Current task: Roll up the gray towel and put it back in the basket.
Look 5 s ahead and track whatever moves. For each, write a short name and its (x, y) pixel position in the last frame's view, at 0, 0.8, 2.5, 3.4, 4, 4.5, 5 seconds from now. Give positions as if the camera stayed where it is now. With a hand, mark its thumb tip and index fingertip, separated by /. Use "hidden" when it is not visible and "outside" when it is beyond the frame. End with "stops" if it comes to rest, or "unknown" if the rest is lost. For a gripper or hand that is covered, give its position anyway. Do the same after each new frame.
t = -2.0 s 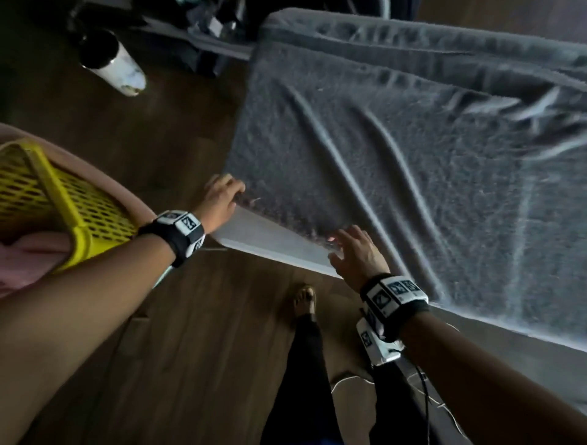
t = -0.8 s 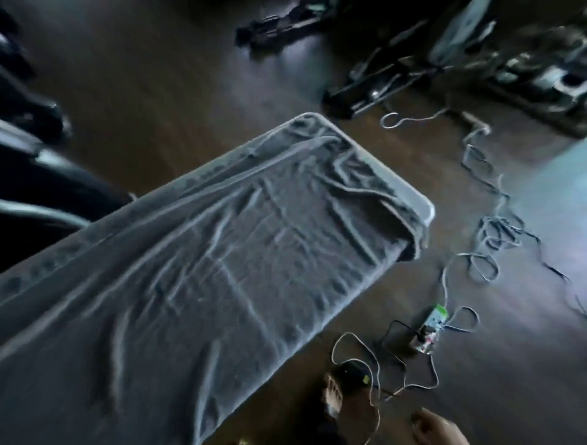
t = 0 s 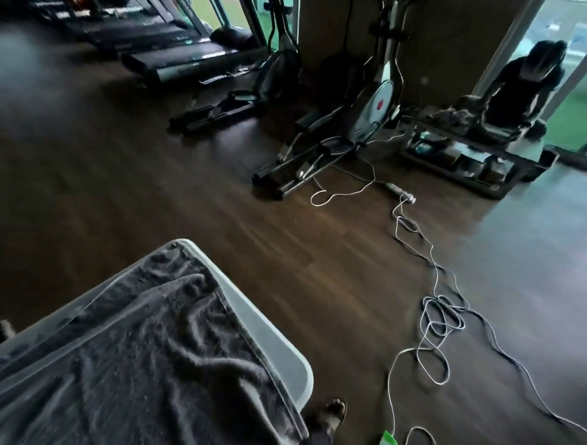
gray towel: (138, 376) (138, 376) (138, 376) (24, 366) (0, 384) outside hidden

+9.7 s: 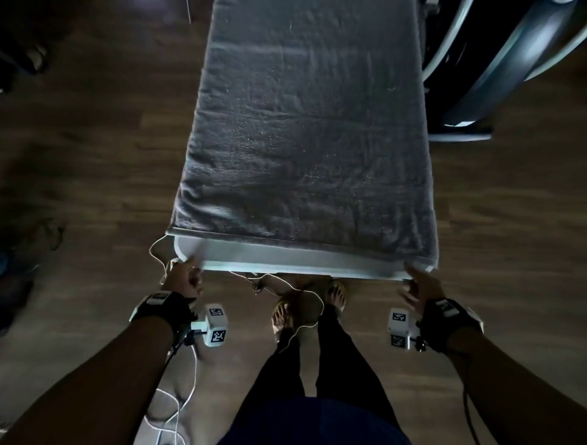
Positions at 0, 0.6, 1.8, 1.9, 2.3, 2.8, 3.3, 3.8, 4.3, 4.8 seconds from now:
gray towel: (310, 115) (313, 104) (310, 91) stops
left hand: (195, 258)/(198, 265) (192, 241)/(207, 228) (194, 242)/(196, 242) (192, 239)/(196, 231) (212, 247)/(212, 236) (209, 239)/(206, 233) (209, 242)/(213, 239) (213, 244)/(216, 230) (210, 230)/(207, 230) (213, 234)/(218, 227)
right hand: (402, 261)/(405, 270) (414, 260)/(410, 253) (416, 251)/(412, 255) (414, 249)/(416, 247) (409, 259)/(405, 250) (409, 248)/(403, 243) (407, 255)/(403, 246) (401, 255)/(401, 244) (404, 243)/(397, 239) (407, 255)/(402, 239)

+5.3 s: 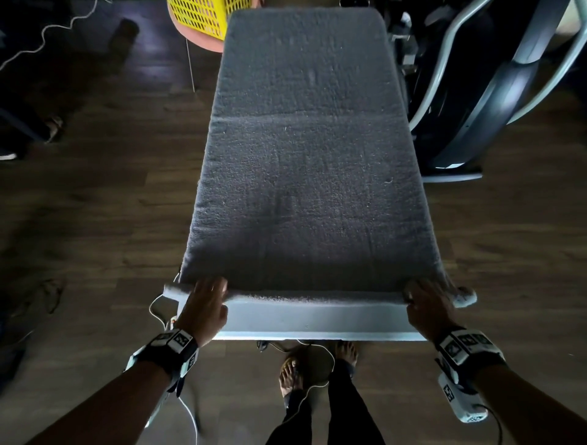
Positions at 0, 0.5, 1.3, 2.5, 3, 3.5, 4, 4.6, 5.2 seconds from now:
left hand: (216, 312)/(223, 291) (216, 294)/(220, 284) (217, 293)/(221, 281) (210, 317)/(219, 302) (212, 317)/(219, 301) (217, 309)/(210, 315) (217, 305)/(216, 297) (223, 291)/(220, 291) (224, 293)/(221, 277)
right hand: (414, 306)/(409, 300) (418, 291)/(414, 284) (426, 303)/(409, 275) (401, 292)/(398, 282) (413, 280)/(403, 262) (398, 303)/(396, 296) (396, 303)/(397, 290) (394, 293)/(391, 286) (394, 299)/(394, 283)

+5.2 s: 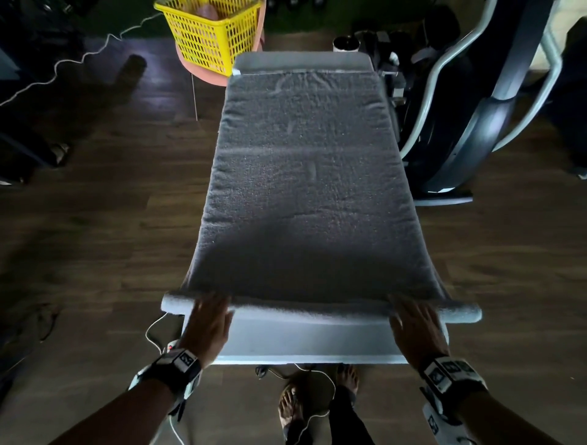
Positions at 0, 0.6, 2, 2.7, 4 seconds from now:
gray towel: (310, 202) (309, 208) (310, 221) (311, 224) (311, 238)
left hand: (228, 317)/(225, 301) (220, 357)/(227, 322) (222, 319)/(220, 315) (227, 353)/(227, 318) (225, 332)/(224, 321)
right hand: (393, 322)/(393, 306) (390, 351)/(389, 324) (393, 313)/(389, 298) (394, 331)/(392, 305) (394, 331)/(390, 311)

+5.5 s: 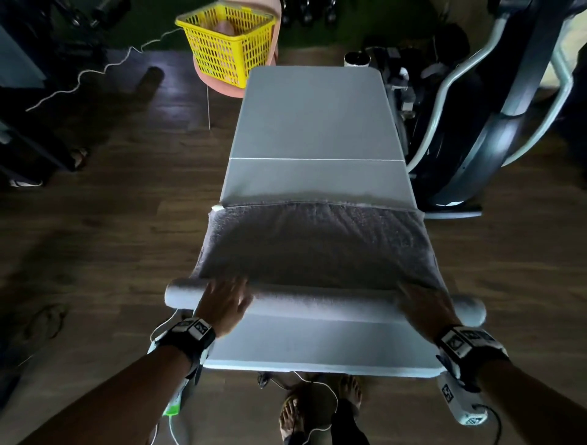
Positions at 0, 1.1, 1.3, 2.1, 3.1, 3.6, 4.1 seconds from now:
gray towel: (319, 266) (322, 293) (325, 281) (327, 258) (321, 298) (333, 283) hidden
left hand: (251, 300)/(240, 286) (242, 317)/(236, 314) (248, 290)/(240, 275) (253, 263)/(249, 240) (303, 310)/(299, 319) (300, 416)/(307, 409) unknown
right hand: (395, 302)/(397, 285) (404, 323)/(403, 306) (399, 290)/(400, 264) (394, 260)/(388, 236) (332, 314)/(349, 306) (330, 297)/(349, 261) unknown

